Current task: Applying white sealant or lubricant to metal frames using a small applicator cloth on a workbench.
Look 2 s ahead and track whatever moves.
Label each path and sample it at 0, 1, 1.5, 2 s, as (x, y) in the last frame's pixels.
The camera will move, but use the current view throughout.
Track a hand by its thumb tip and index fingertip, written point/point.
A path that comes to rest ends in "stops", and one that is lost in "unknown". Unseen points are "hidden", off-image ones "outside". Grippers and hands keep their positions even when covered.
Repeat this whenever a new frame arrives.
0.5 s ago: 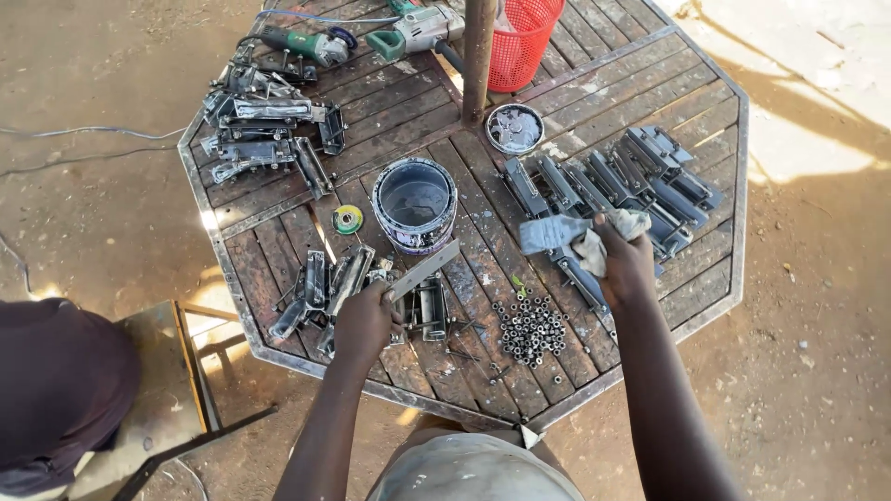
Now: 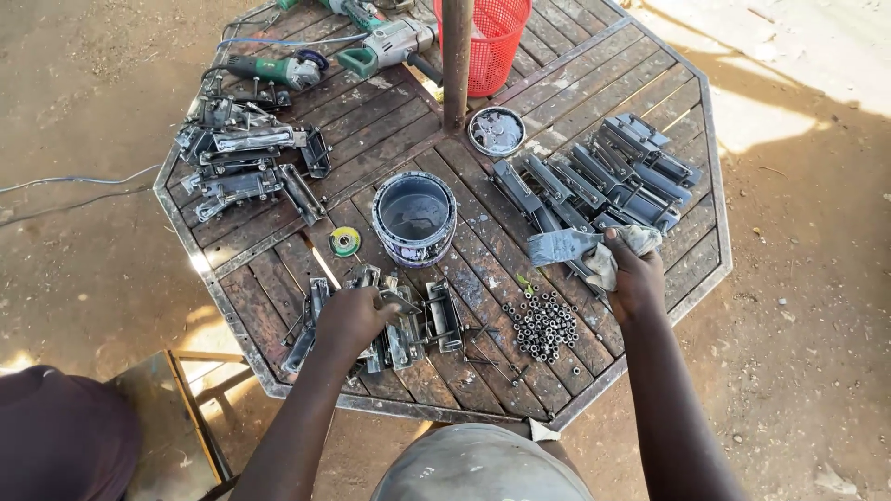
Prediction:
long metal frame: (394, 296) (363, 298) (355, 269) (389, 230)
paintbrush coated in gray paint: (562, 246) (424, 203) (398, 208) (430, 197)
small white cloth: (618, 253) (455, 177) (406, 190) (476, 175)
left hand: (390, 305)/(379, 304) (349, 326)/(352, 328) (333, 301)/(338, 308) (364, 252)/(377, 258)
right hand: (608, 236)/(610, 238) (435, 193)/(441, 191) (396, 200)/(405, 195) (453, 170)/(457, 169)

